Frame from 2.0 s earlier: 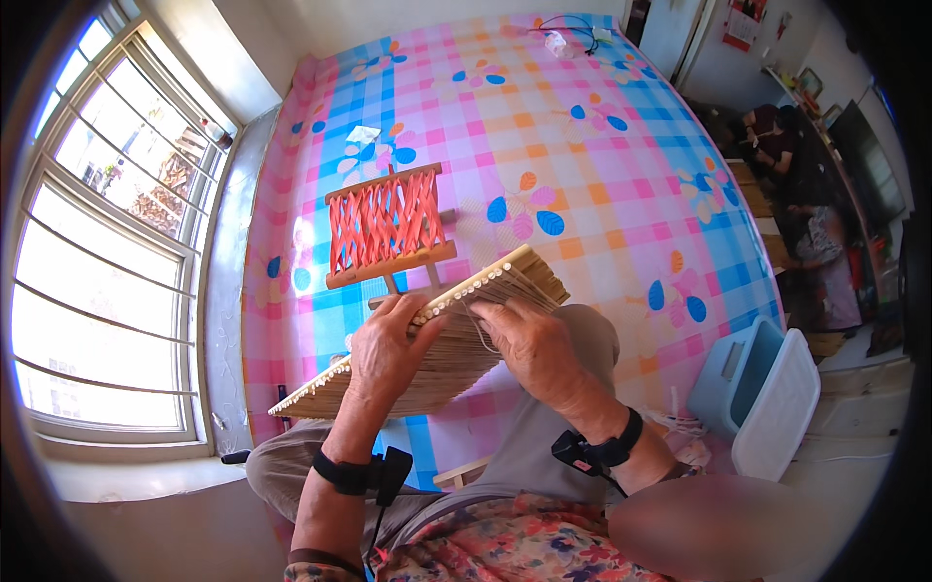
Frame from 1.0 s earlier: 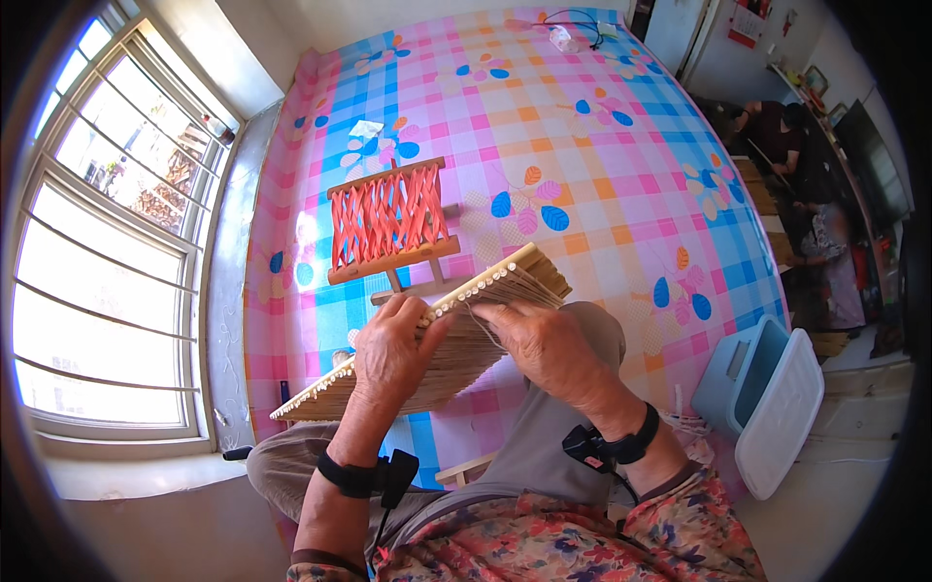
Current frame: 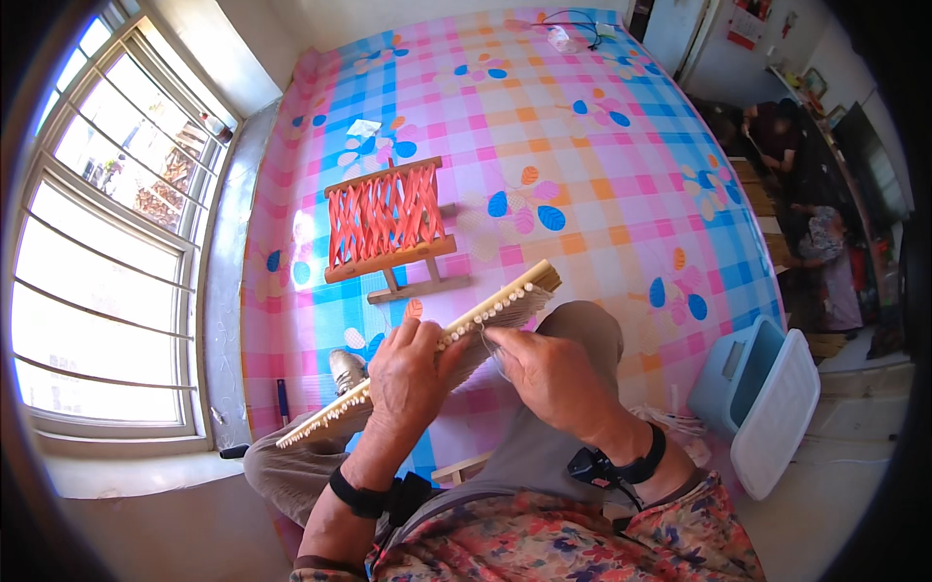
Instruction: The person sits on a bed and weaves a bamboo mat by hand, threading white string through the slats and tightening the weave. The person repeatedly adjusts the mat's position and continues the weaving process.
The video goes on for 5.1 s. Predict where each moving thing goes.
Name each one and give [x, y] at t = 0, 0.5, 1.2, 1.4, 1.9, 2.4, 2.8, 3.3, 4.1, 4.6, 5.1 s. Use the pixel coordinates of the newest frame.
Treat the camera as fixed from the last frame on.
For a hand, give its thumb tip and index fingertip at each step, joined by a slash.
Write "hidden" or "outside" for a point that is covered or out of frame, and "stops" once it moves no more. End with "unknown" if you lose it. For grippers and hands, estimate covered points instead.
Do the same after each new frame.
bamboo slat mat: [444, 352] [472, 383] [479, 389] [476, 387] [478, 387] [476, 386] stops
white string with needle: [491, 351] [544, 422] [573, 442] [574, 442] [572, 445] [564, 446] [559, 445] [554, 442] [567, 412] [567, 398] [575, 395]
left hand: [460, 343]/[436, 341] [496, 422]/[487, 401] [506, 447]/[496, 413] [503, 448]/[496, 415] [494, 457]/[495, 418] [490, 460]/[492, 421] [490, 461]/[492, 422] [489, 457]/[490, 419] [510, 427]/[508, 396] [523, 420]/[516, 397] [517, 414]/[515, 390]
right hand: [503, 357]/[490, 332] [553, 419]/[539, 397] [583, 447]/[566, 424] [587, 445]/[567, 424] [581, 445]/[562, 426] [569, 440]/[554, 424] [565, 440]/[548, 421] [556, 436]/[540, 412] [573, 405]/[564, 408] [564, 388]/[558, 403] [576, 393]/[570, 396]

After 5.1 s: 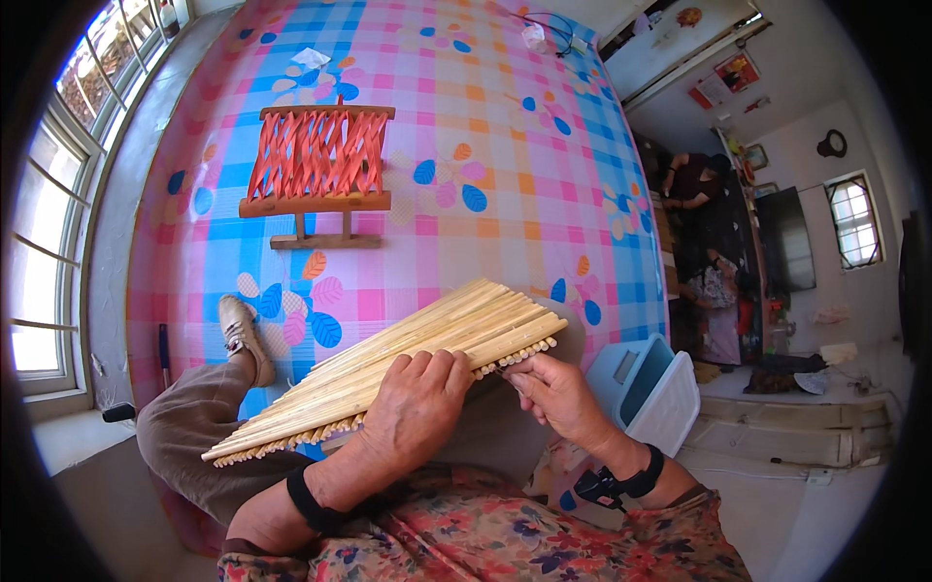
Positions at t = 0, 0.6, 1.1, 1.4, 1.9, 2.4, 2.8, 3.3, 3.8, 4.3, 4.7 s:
bamboo slat mat: [408, 355] [410, 354] [401, 358] [400, 358] [392, 358] [362, 365] [358, 367] [355, 369] [354, 366] [358, 367] [302, 383]
white string with needle: [508, 377] [506, 375] [503, 371] [503, 374] [511, 380] [478, 382] [477, 366] [479, 368] [475, 357] [477, 343] [457, 346]
left hand: [456, 392]/[457, 367] [461, 395]/[463, 365] [457, 388]/[461, 363] [455, 390]/[457, 367] [451, 389]/[455, 367] [421, 372]/[417, 348] [435, 364]/[430, 350] [438, 360]/[431, 347] [436, 357]/[431, 336] [439, 355]/[436, 334] [371, 396]/[366, 378]
right hand: [512, 375]/[502, 377] [502, 366]/[494, 373] [508, 365]/[502, 369] [506, 367]/[500, 370] [512, 360]/[501, 359] [479, 385]/[479, 366] [481, 371]/[479, 350] [485, 364]/[483, 349] [479, 353]/[479, 339] [480, 341]/[473, 305] [490, 338]/[476, 337]

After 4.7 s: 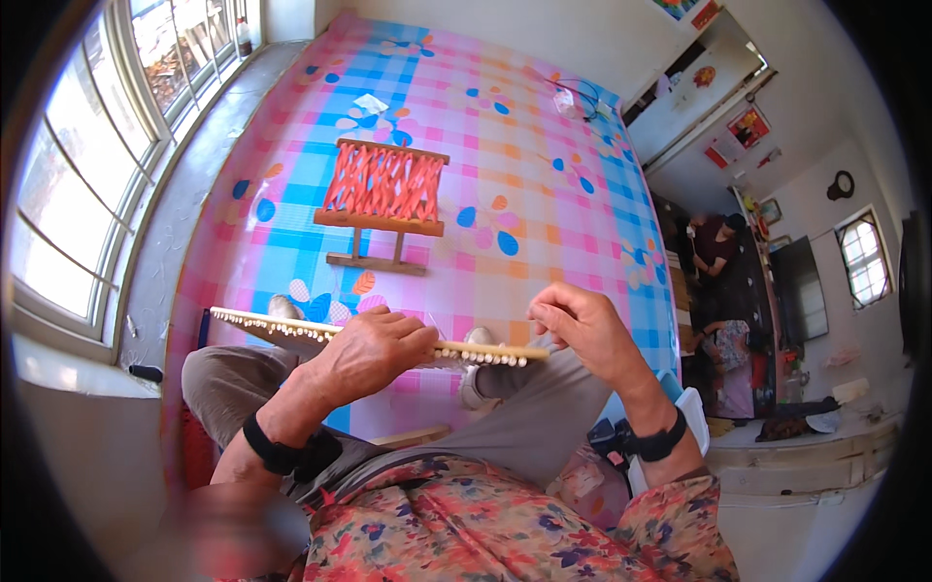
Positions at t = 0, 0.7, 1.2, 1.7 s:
bamboo slat mat: [371, 340] [324, 371] [330, 367] [353, 364]
white string with needle: [502, 320] [404, 383] [401, 379] [405, 318]
left hand: [427, 360]/[427, 342] [391, 413]/[388, 388] [390, 409]/[383, 390] [406, 411]/[395, 387]
right hand: [529, 313]/[517, 316] [400, 384]/[419, 395] [391, 361]/[409, 373] [404, 276]/[399, 296]

